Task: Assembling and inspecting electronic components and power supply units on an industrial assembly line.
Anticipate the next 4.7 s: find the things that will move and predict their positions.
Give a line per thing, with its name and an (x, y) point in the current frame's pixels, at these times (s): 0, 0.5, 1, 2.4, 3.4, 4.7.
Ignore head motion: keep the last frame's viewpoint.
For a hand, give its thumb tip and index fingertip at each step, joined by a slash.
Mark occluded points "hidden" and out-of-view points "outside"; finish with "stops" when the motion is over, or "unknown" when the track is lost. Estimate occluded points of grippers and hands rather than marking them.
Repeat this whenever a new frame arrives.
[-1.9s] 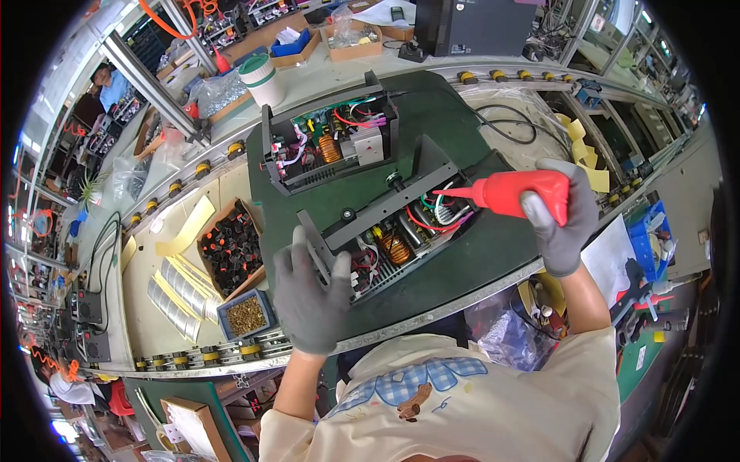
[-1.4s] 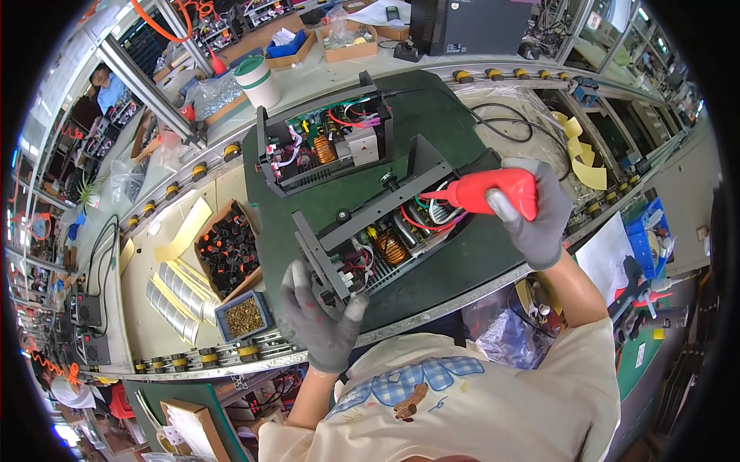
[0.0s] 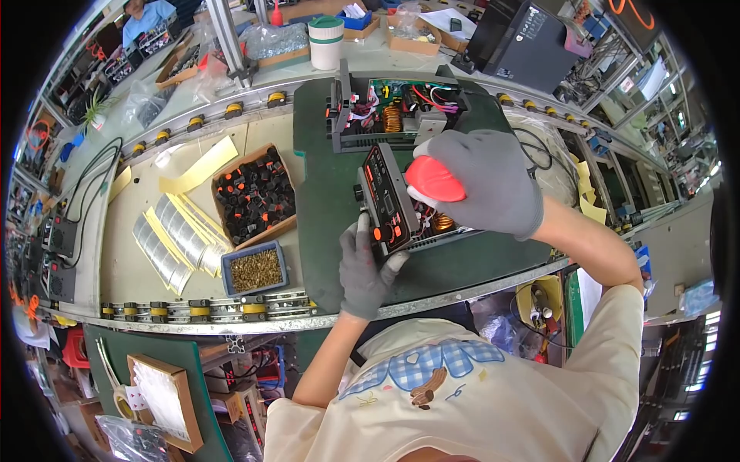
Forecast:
red glue bottle: (434, 180) (431, 184) (502, 186) (458, 192) (454, 183) (491, 178)
open black power supply unit: (410, 206) (408, 207) (445, 171) (441, 166) (439, 162) (442, 158)
left hand: (409, 256)/(363, 215) (412, 250)/(372, 211) (390, 189)/(364, 163) (379, 171)/(357, 156) (379, 175)/(358, 160) (376, 166)/(360, 157)
right hand: (424, 190)/(427, 159) (424, 195)/(430, 163) (490, 192)/(510, 159) (448, 200)/(472, 171) (441, 186)/(461, 160) (483, 185)/(514, 160)

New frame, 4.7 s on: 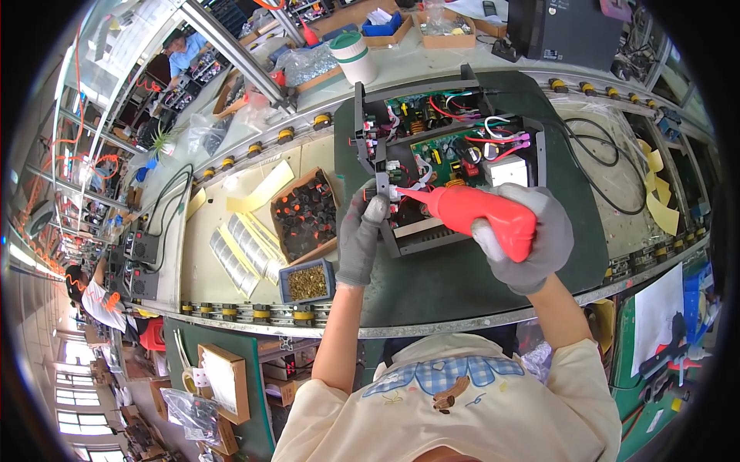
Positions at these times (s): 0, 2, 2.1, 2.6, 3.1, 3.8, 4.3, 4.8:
red glue bottle: (478, 216) (456, 268) (458, 269) (510, 295) (489, 275) (489, 257) (612, 214) (666, 298)
open black power supply unit: (460, 179) (465, 213) (467, 214) (464, 221) (468, 221) (471, 214) (460, 207) (460, 210)
left hand: (381, 200)/(380, 185) (397, 282)/(375, 231) (398, 282)/(376, 231) (404, 282)/(378, 235) (407, 279)/(383, 234) (411, 278)/(386, 233) (410, 218)/(377, 192) (405, 217)/(378, 197)
right hand: (473, 222)/(502, 192) (450, 275)/(477, 248) (449, 279)/(478, 250) (506, 304)/(533, 280) (495, 287)/(514, 255) (485, 270)/(510, 243) (631, 236)/(614, 210) (656, 290)/(669, 290)

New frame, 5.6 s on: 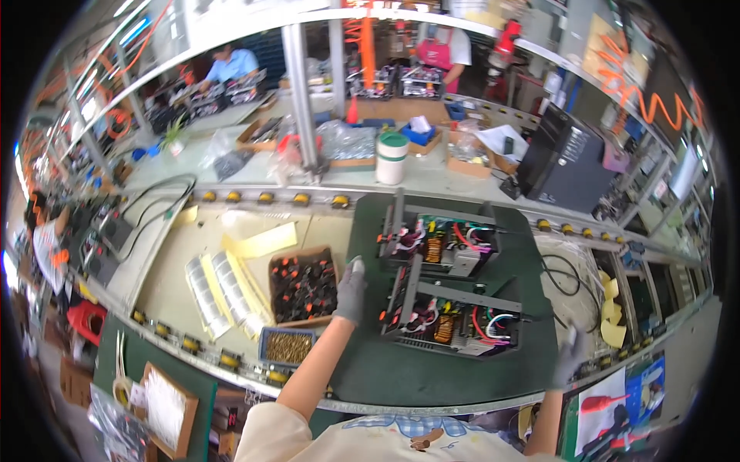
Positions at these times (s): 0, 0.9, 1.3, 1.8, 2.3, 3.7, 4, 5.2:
dark green pallet board: (451, 370) (451, 370) (451, 370) (451, 370) (451, 370) (451, 370) (451, 370) (391, 333)
black power cords: (569, 286) (574, 277) (578, 282) (556, 272) (569, 234) (392, 212) (416, 246) (485, 283)
left hand: (357, 265)/(360, 258) (298, 278)/(307, 284) (339, 261)/(348, 265) (316, 271)/(327, 271) (473, 200)/(453, 191) (310, 248)/(302, 239) (305, 261)/(307, 257) (333, 311)/(330, 311)
right hand: (572, 335)/(572, 323) (484, 251)/(479, 244) (566, 288)/(565, 292) (533, 239)/(520, 239) (616, 166)/(606, 164) (466, 179)/(462, 181) (445, 231)/(443, 234) (423, 405)/(419, 400)

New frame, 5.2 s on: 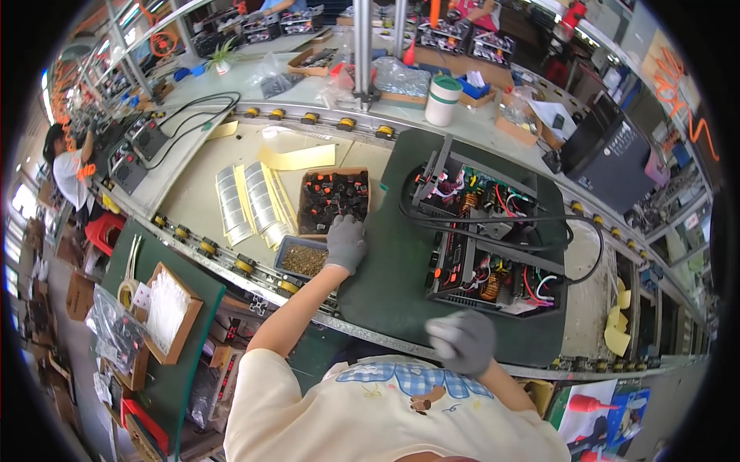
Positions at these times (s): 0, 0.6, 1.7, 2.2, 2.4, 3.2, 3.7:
dark green pallet board: (416, 260) (528, 281) (631, 233) hidden hidden hidden hidden
white cup with green rim: (442, 104) (442, 104) (445, 99) (471, 155) (482, 205) (506, 346) (506, 351)
green cup lid: (446, 84) (446, 84) (446, 83) (477, 132) (498, 186) (550, 357) (564, 276)
left hand: (361, 232)/(358, 232) (476, 267)/(469, 263) (462, 114)/(434, 94) (481, 178)/(462, 138) (487, 233)/(478, 181) (477, 368)/(517, 283) (460, 407)/(514, 276)
right hand: (434, 336)/(432, 327) (470, 313)/(479, 301) (434, 92)/(444, 75) (473, 153)/(475, 124) (498, 219)/(478, 170) (548, 400)/(518, 381) (592, 297)/(572, 248)

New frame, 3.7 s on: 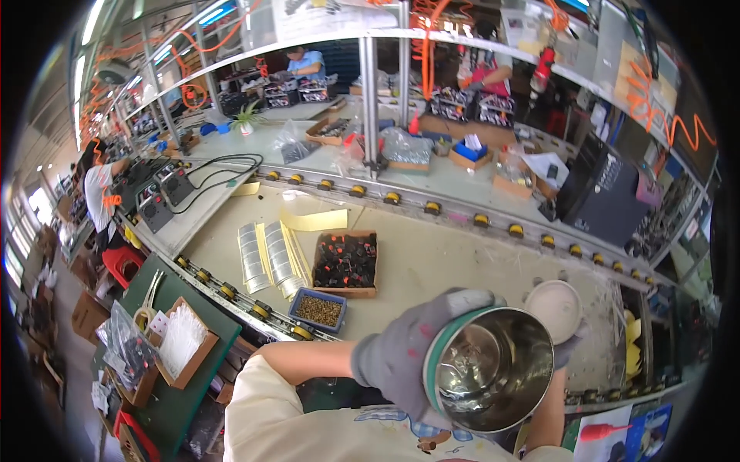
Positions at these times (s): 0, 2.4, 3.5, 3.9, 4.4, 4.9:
white cup with green rim: (486, 367) (451, 252) (466, 175) (460, 165) (452, 167) (452, 167)
green cup lid: (553, 310) (529, 312) (475, 160) (465, 153) (456, 150) (456, 150)
left hand: (445, 419)/(480, 297) (506, 299)/(434, 258) (473, 203)/(457, 169) (470, 187)/(449, 165) (397, 191)/(385, 169) (206, 239)/(201, 231)
right hand: (583, 323)/(560, 283) (553, 330)/(534, 312) (483, 196)/(493, 154) (504, 254)/(507, 228) (419, 314)/(414, 294) (407, 336)/(401, 319)

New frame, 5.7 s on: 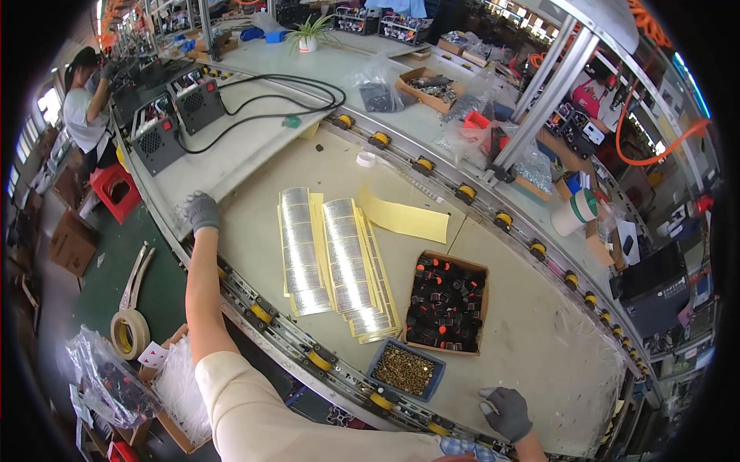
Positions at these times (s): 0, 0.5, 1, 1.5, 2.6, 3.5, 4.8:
light grey pallet board: (225, 144) (302, 198) (352, 247) (400, 276) (506, 365) stops
grey vented power supply unit: (155, 139) (155, 139) (155, 139) (155, 139) (155, 139) (535, 425) (525, 421)
black power cords with plugs: (283, 98) (283, 98) (283, 98) (283, 98) (283, 98) (283, 98) (400, 193)
left hand: (203, 200)/(195, 193) (301, 290)/(284, 293) (377, 354)/(368, 334) (439, 394)/(430, 370) (469, 334)/(450, 312) (518, 358)/(511, 321) (367, 224)/(361, 220)
right hand: (484, 407)/(483, 396) (490, 422)/(491, 413) (465, 402)/(463, 399) (459, 358)/(452, 358) (573, 420)/(581, 412) (573, 440)/(586, 413) (573, 440)/(583, 426)

